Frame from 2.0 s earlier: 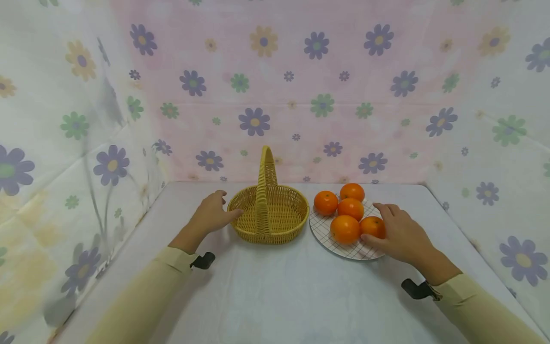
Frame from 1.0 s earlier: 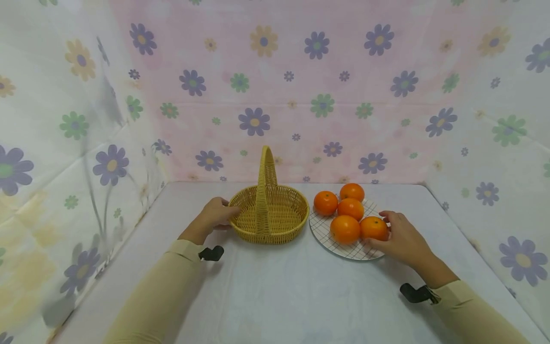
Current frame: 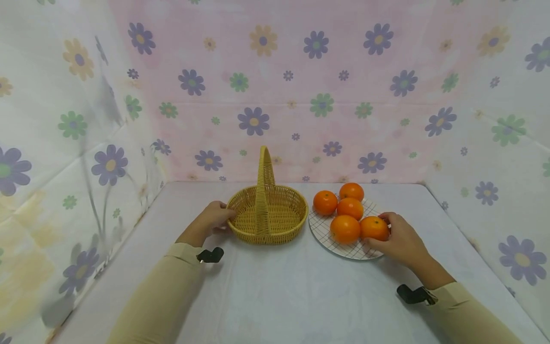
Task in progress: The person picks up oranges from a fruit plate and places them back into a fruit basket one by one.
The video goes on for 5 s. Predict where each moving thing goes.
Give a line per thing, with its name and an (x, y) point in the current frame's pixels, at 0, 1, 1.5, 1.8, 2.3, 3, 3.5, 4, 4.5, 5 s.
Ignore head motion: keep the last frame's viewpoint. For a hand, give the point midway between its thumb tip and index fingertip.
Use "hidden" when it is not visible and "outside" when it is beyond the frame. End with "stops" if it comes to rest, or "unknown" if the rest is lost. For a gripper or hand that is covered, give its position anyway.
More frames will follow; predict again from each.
orange: (374, 229) (377, 215) (367, 199) (361, 194) (340, 188) (313, 193) (298, 201) (290, 205) (286, 210) (282, 215)
right hand: (366, 230) (369, 215) (361, 197) (354, 191) (334, 185) (307, 192) (291, 199) (284, 205) (279, 210) (275, 216)

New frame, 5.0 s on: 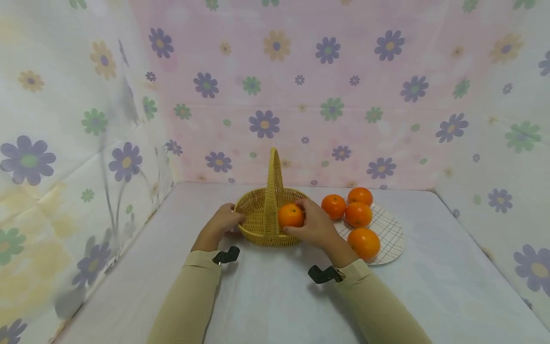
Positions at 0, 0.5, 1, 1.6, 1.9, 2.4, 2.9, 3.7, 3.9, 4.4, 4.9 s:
right hand: (283, 217) (283, 217) (283, 219) (283, 220) (283, 220) (283, 219) (283, 217) (300, 218) (308, 219) (329, 222) (346, 229)

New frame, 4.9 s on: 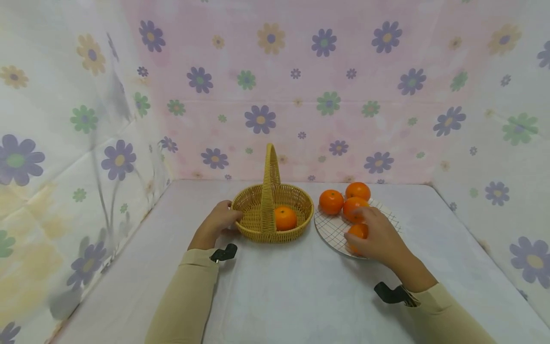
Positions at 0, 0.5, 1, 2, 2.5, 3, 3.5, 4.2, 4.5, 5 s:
orange: (358, 238) (362, 238) (362, 238) (361, 230) (347, 215) (331, 204) (322, 205) (316, 206) (312, 205) (308, 205)
right hand: (344, 225) (350, 233) (350, 236) (351, 228) (337, 213) (321, 203) (312, 202) (308, 202) (305, 201) (303, 202)

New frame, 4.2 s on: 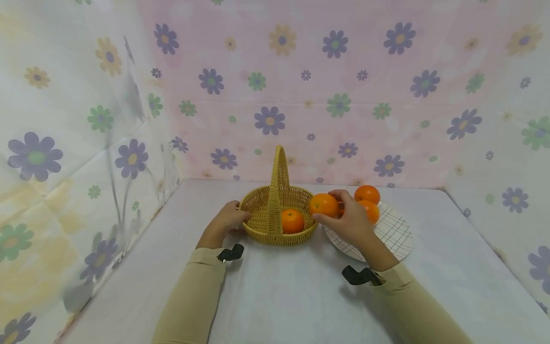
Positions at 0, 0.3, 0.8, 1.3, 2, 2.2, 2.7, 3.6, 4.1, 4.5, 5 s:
orange: (324, 207) (320, 207) (316, 207) (310, 207) (305, 211) (304, 213) (300, 214) (295, 219) stops
right hand: (316, 204) (313, 203) (311, 204) (304, 205) (301, 210) (299, 211) (297, 213) (291, 220) stops

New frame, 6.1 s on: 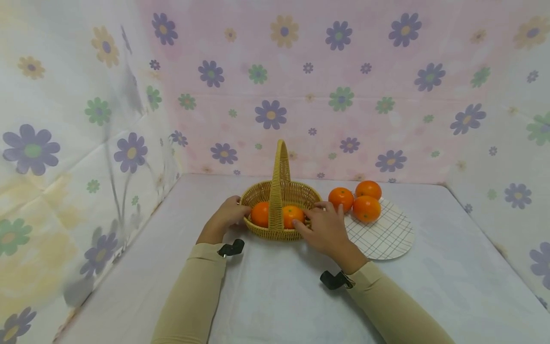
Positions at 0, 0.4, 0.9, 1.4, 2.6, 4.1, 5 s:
right hand: (292, 215) (294, 213) (296, 210) (302, 204) (321, 195) (332, 196) (333, 200)

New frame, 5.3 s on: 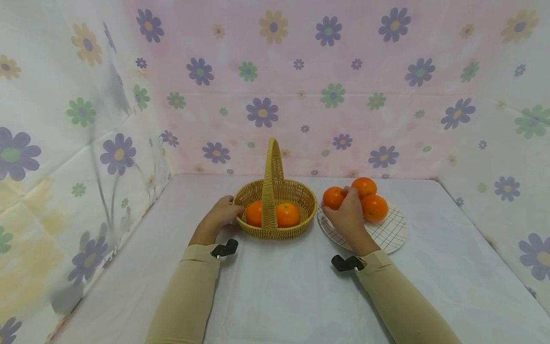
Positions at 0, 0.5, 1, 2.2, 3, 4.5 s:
orange: (334, 200) (333, 201) (333, 200) (328, 193) (317, 193) (306, 198)
right hand: (327, 198) (328, 196) (328, 196) (322, 190) (309, 189) (298, 195)

